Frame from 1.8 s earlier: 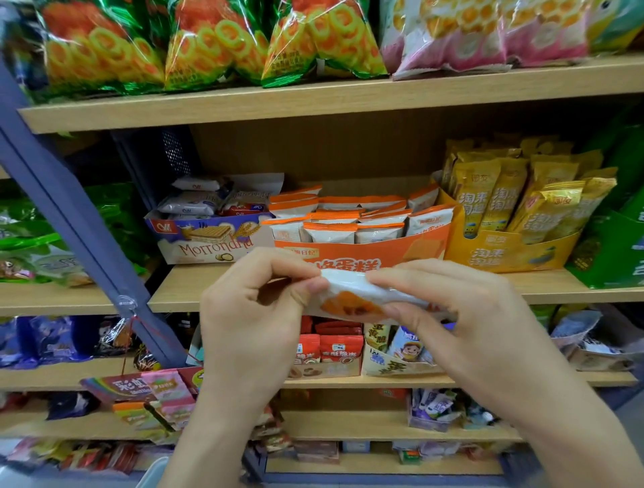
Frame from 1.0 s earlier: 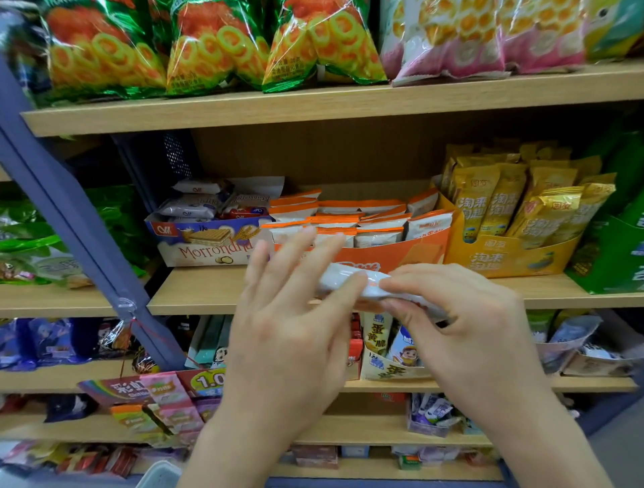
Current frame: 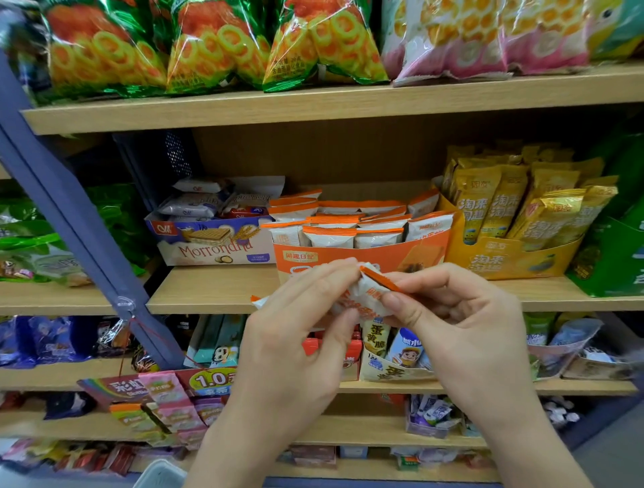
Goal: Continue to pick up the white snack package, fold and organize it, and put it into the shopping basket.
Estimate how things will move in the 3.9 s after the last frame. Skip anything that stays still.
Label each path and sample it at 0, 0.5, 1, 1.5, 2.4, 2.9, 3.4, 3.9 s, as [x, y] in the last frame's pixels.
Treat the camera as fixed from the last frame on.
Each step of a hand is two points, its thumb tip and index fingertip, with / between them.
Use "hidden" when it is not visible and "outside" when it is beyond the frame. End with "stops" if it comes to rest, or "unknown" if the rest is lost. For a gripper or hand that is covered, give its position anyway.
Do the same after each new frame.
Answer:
white and orange snack package: [347, 297] [349, 297] [355, 310] [352, 327] [356, 305] [381, 313] [371, 306] [386, 314]
left hand: [353, 305]/[357, 251] [320, 280]/[328, 274] [340, 299]/[343, 268] [316, 277]/[321, 262] [284, 271]/[292, 270] [342, 301]/[344, 287] [346, 298]/[365, 265] [369, 298]/[385, 272]
right hand: [383, 301]/[388, 285] [365, 322]/[360, 261] [365, 322]/[358, 278] [357, 328]/[346, 252] [397, 322]/[384, 278] [409, 301]/[402, 279] [399, 297]/[395, 268] [384, 312]/[381, 287]

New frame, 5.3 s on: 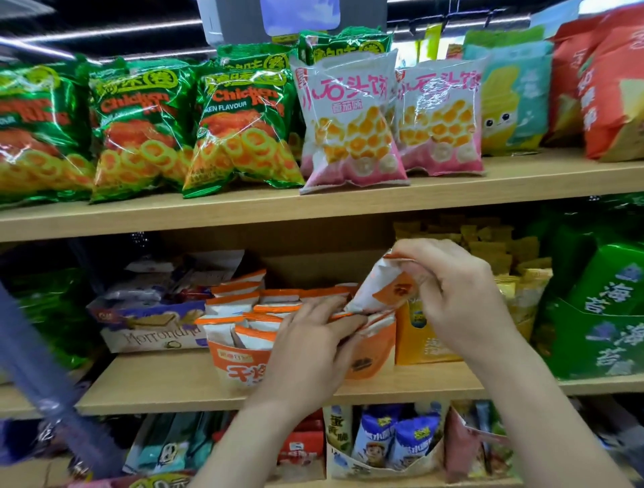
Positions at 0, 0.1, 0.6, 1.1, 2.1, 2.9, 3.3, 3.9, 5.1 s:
white and orange snack package: [384, 285] [380, 292] [366, 290] [370, 290] [407, 379] [364, 452] [348, 455] [365, 468] [368, 444]
left hand: [361, 331]/[368, 307] [360, 331]/[368, 309] [372, 333]/[368, 298] [362, 336]/[359, 319] [364, 408]/[373, 386] [342, 416]/[347, 393] [317, 411]/[324, 393] [346, 403]/[339, 401] [350, 419]/[351, 401]
right hand: [410, 265]/[389, 249] [401, 273]/[377, 258] [379, 289]/[365, 284] [391, 279]/[380, 261] [437, 363]/[432, 332] [382, 398]/[366, 380] [382, 397]/[351, 382] [362, 429]/[347, 380] [356, 438]/[340, 410]

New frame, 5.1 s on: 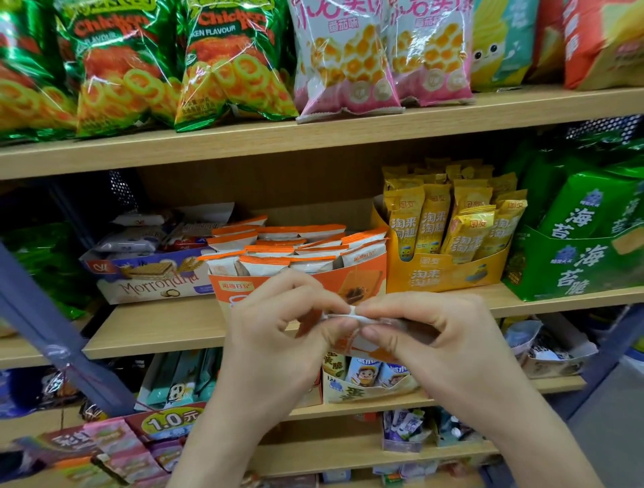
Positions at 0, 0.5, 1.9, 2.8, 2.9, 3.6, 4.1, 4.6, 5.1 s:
white and orange snack package: [370, 332] [370, 316] [371, 332] [359, 348] [358, 349] [370, 347] [359, 334] [356, 325] [346, 296]
left hand: [355, 312]/[355, 301] [317, 296]/[320, 286] [360, 306]/[368, 295] [345, 300]/[344, 284] [341, 293]/[341, 286] [361, 301]/[358, 300] [337, 299]/[343, 293] [344, 297]/[343, 302] [281, 268]/[288, 265]
right hand: [360, 329]/[345, 309] [407, 321]/[396, 294] [395, 303]/[388, 281] [393, 327]/[373, 292] [396, 319]/[373, 286] [372, 327]/[365, 303] [370, 326]/[364, 311] [365, 323]/[349, 310] [393, 307]/[387, 276]

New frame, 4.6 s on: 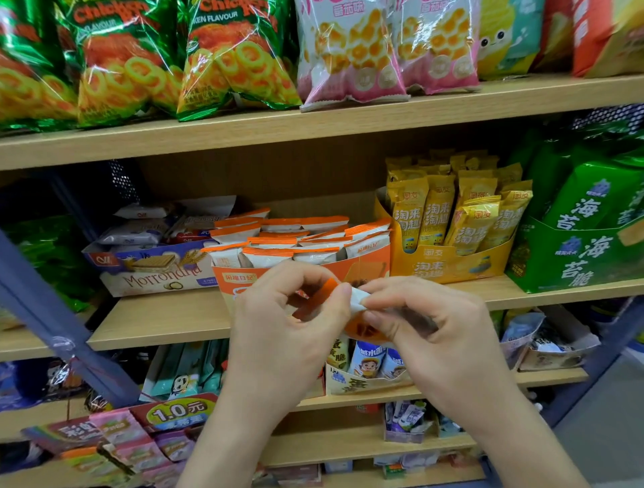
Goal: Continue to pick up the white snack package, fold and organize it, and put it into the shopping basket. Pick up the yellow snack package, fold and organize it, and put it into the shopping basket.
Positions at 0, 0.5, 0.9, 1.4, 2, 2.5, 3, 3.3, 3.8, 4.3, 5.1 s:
white and orange snack package: [362, 314] [352, 286] [375, 284] [390, 268] [416, 251] [390, 170] [367, 219] [361, 237] [359, 218] stops
left hand: [350, 286]/[348, 291] [286, 258]/[293, 255] [329, 280]/[328, 258] [362, 282]/[363, 244] [408, 269]/[425, 207] [364, 256]/[351, 233] [363, 273]/[352, 259] [356, 263]/[354, 244] [353, 261]/[347, 221] [349, 248]/[335, 218] [445, 251]/[440, 228]
right hand: [371, 313]/[354, 300] [399, 297]/[392, 266] [418, 273]/[423, 241] [425, 260]/[425, 235] [435, 238]/[432, 220] [431, 160]/[423, 142] [385, 211]/[368, 196] [365, 234]/[348, 213] [358, 245]/[362, 211] [430, 302]/[418, 281] [519, 260]/[517, 216]

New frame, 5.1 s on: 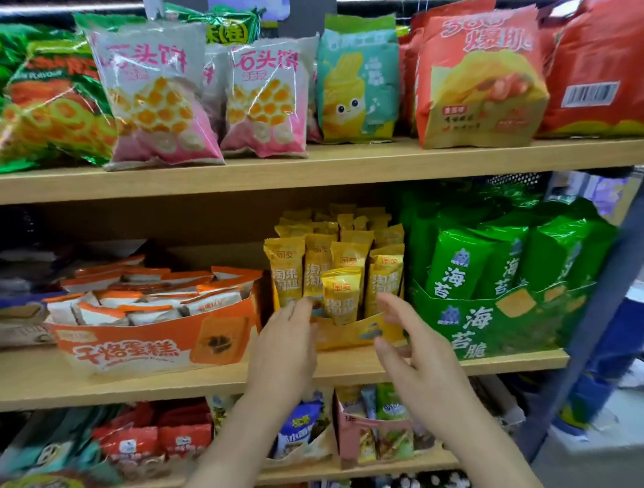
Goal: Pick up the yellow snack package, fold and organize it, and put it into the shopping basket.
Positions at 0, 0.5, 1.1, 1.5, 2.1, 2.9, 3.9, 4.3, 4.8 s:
yellow snack package: [342, 296] [337, 300] [380, 304] [381, 339] [364, 402] [349, 435] [323, 404] [333, 409] [370, 417]
left hand: [316, 316]/[315, 289] [337, 322]/[334, 287] [367, 385]/[339, 337] [365, 402]/[354, 346] [359, 355]/[361, 342] [321, 413]/[310, 380] [266, 390]/[264, 359] [266, 379]/[269, 359] [326, 419]/[338, 371]
right hand: [371, 334]/[372, 284] [334, 302]/[332, 273] [414, 272]/[391, 261] [391, 310]/[380, 286] [346, 391]/[345, 349] [327, 441]/[311, 388] [336, 425]/[312, 380] [339, 423]/[314, 370] [349, 386]/[325, 366]

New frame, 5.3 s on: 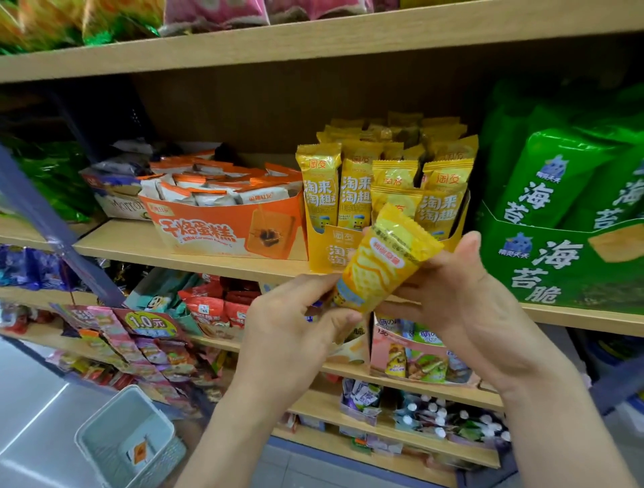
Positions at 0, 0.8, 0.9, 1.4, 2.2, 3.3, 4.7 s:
yellow snack package: [374, 270] [365, 275] [364, 278] [371, 296] [367, 285] [387, 274] [575, 146]
left hand: [358, 310]/[354, 274] [363, 285]/[358, 218] [361, 272]/[355, 219] [347, 256]/[345, 244] [326, 253]/[356, 237] [386, 299]/[385, 248] [457, 181]/[463, 118]
right hand: [442, 246]/[364, 245] [364, 276]/[350, 241] [361, 277]/[348, 241] [349, 299]/[346, 243] [355, 304]/[347, 261] [404, 273]/[414, 248] [567, 136]/[638, 61]

